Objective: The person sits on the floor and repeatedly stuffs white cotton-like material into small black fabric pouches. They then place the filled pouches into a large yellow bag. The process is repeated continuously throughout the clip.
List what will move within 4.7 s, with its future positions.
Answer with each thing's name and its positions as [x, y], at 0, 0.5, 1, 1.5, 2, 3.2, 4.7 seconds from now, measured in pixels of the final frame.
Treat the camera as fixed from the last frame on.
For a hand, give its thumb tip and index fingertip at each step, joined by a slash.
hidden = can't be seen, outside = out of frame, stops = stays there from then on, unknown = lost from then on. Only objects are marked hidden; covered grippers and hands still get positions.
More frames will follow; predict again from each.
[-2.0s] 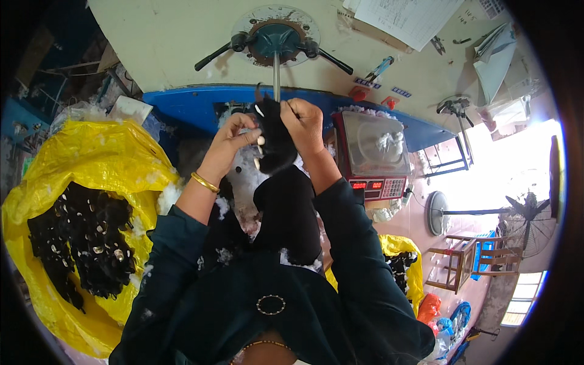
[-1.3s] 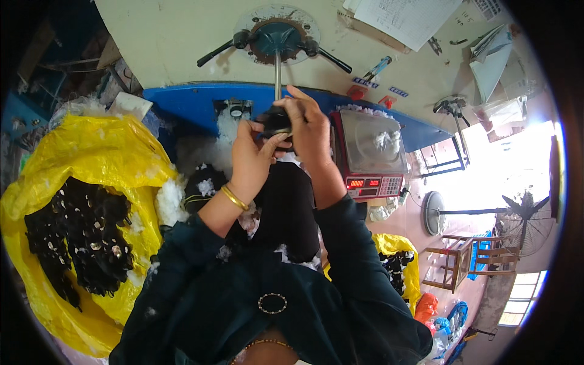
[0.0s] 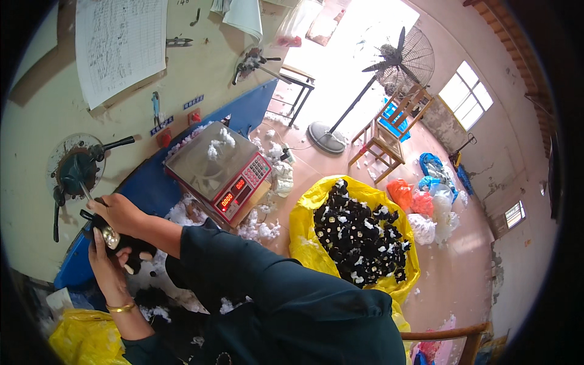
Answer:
black plush cow toy: [119, 241] [123, 253] [221, 166] [196, 177] hidden hidden hidden
black plush cow toy: hidden hidden hidden hidden outside outside [122, 234]
left hand: [96, 229]/[106, 230] [116, 257]/[118, 250] [142, 286]/[150, 282] [154, 296]/[159, 293] outside outside [101, 234]/[119, 231]
right hand: [95, 206]/[104, 212] [131, 265]/[113, 223] [217, 150]/[229, 151] [193, 172]/[197, 168] [302, 198]/[297, 191] [169, 313]/[160, 311] [103, 217]/[113, 212]

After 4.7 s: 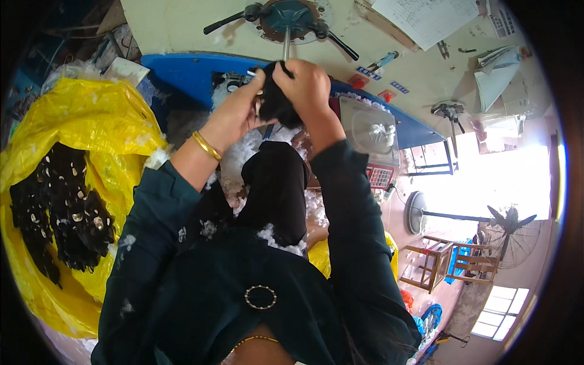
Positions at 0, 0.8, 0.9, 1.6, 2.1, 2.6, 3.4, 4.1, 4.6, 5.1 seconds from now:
black plush cow toy: [276, 97] [273, 73] [269, 69] [266, 71] [277, 95] [275, 78] [271, 98] [277, 97] [287, 103] [271, 103]
left hand: [265, 75]/[275, 92] [256, 72]/[267, 85] [269, 76]/[268, 85] [280, 76]/[277, 78] [269, 99]/[274, 92] [281, 99]/[281, 89] [265, 108]/[267, 86] [278, 109]/[265, 98] [291, 98]/[277, 92] [268, 104]/[262, 91]
right hand: [278, 68]/[290, 76] [284, 48]/[293, 59] [284, 37]/[292, 47] [281, 50]/[287, 60] [283, 72]/[296, 88] [284, 61]/[291, 70] [284, 72]/[292, 83] [271, 107]/[276, 83] [307, 68]/[292, 70] [291, 91]/[285, 78]

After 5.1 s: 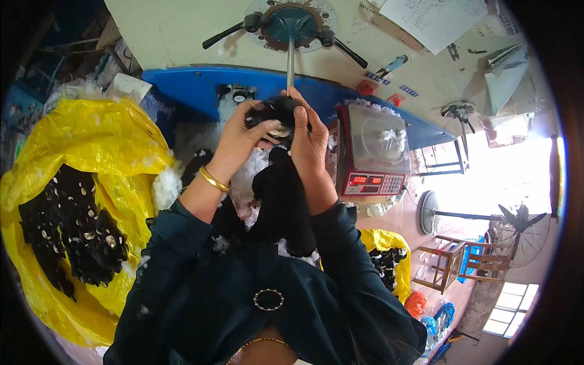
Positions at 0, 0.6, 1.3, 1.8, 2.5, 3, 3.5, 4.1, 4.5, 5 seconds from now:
black plush cow toy: [276, 120] [276, 131] [281, 203] hidden hidden hidden hidden hidden hidden hidden
black plush cow toy: hidden hidden hidden [86, 217] [184, 168] [242, 172] [243, 187] [251, 181] [249, 183] [279, 157]
left hand: [274, 121]/[267, 107] [272, 111]/[271, 107] [278, 178]/[282, 169] [109, 210]/[97, 212] [177, 180]/[168, 169] [216, 195]/[223, 182] [225, 161]/[246, 175] [246, 186]/[235, 187] [246, 171]/[249, 146] [266, 122]/[279, 125]
right hand: [297, 107]/[290, 92] [275, 109]/[291, 84] [300, 218]/[283, 176] [386, 236]/[391, 222] [211, 162]/[204, 169] [263, 151]/[253, 153] [247, 189]/[246, 192] [259, 174]/[263, 175] [256, 167]/[257, 169] [276, 153]/[296, 152]

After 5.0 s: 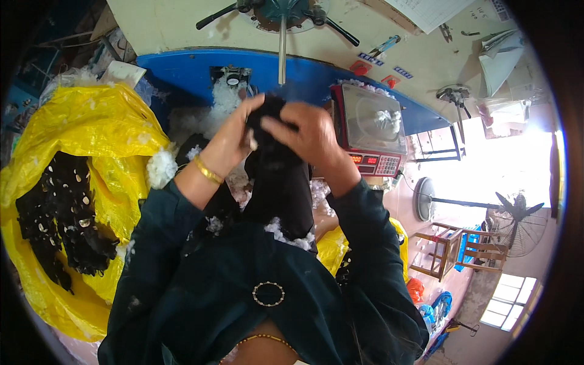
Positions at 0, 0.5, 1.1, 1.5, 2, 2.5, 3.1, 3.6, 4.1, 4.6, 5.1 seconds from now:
black plush cow toy: [271, 130] [276, 65] [266, 66] [260, 83] [262, 81] [276, 83] [271, 92] [275, 101] [276, 97] [291, 89] [283, 92]
left hand: [258, 95]/[271, 99] [285, 86]/[264, 86] [252, 63]/[253, 73] [283, 101]/[275, 111] [276, 91]/[272, 94] [280, 93]/[269, 89] [281, 97]/[275, 81] [256, 79]/[259, 75] [272, 98]/[261, 85] [298, 85]/[273, 74] [281, 95]/[271, 78]
right hand: [268, 124]/[288, 124] [274, 40]/[288, 45] [273, 32]/[281, 42] [274, 58]/[282, 67] [275, 53]/[285, 64] [282, 56]/[293, 68] [282, 56]/[293, 68] [287, 71]/[299, 84] [267, 102]/[276, 71] [302, 49]/[292, 56] [297, 77]/[289, 67]

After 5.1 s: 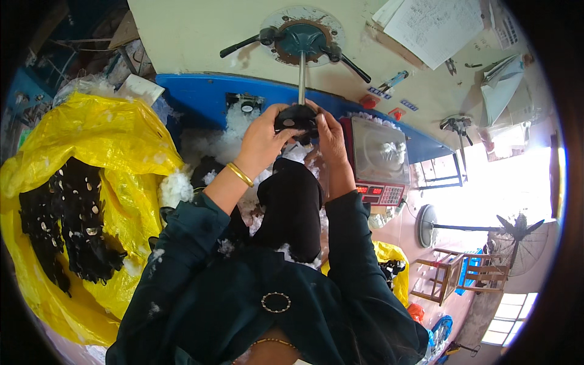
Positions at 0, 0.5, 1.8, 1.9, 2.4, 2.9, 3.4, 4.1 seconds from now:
black plush cow toy: [296, 124] [291, 137] [372, 160] [378, 164] [289, 205] hidden hidden hidden
black plush cow toy: hidden hidden hidden hidden hidden [86, 226] [161, 200] [256, 184]
left hand: [298, 131]/[289, 112] [295, 117]/[283, 117] [236, 175]/[240, 178] [244, 177]/[247, 180] [251, 185]/[254, 177] [100, 228]/[92, 221] [145, 212]/[148, 195] [258, 159]/[265, 151]
right hand: [313, 114]/[306, 103] [304, 98]/[312, 95] [404, 156]/[406, 170] [386, 151]/[388, 163] [302, 219]/[294, 183] [386, 240]/[389, 231] [244, 197]/[234, 183] [260, 197]/[267, 188]

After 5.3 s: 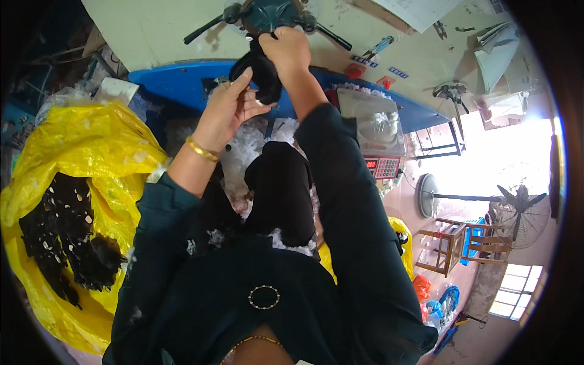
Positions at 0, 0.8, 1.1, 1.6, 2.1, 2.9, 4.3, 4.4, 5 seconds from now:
black plush cow toy: [259, 73] [254, 78] [266, 104] [263, 99] [264, 110] [281, 91] [267, 123] [278, 128] hidden
black plush cow toy: hidden hidden hidden hidden [98, 258] [98, 258] [98, 258] [98, 258] [103, 246]
left hand: [253, 72]/[257, 91] [268, 85]/[269, 86] [253, 102]/[263, 102] [274, 119]/[270, 99] [245, 91]/[245, 89] [286, 101]/[263, 91] [260, 103]/[258, 100] [266, 118]/[264, 116] [120, 243]/[113, 244]
right hand: [264, 42]/[275, 48] [263, 54]/[274, 62] [269, 79]/[285, 88] [271, 76]/[285, 84] [274, 87]/[292, 96] [296, 56]/[285, 54] [282, 86]/[280, 67] [279, 134]/[290, 89] [355, 190]/[354, 174]

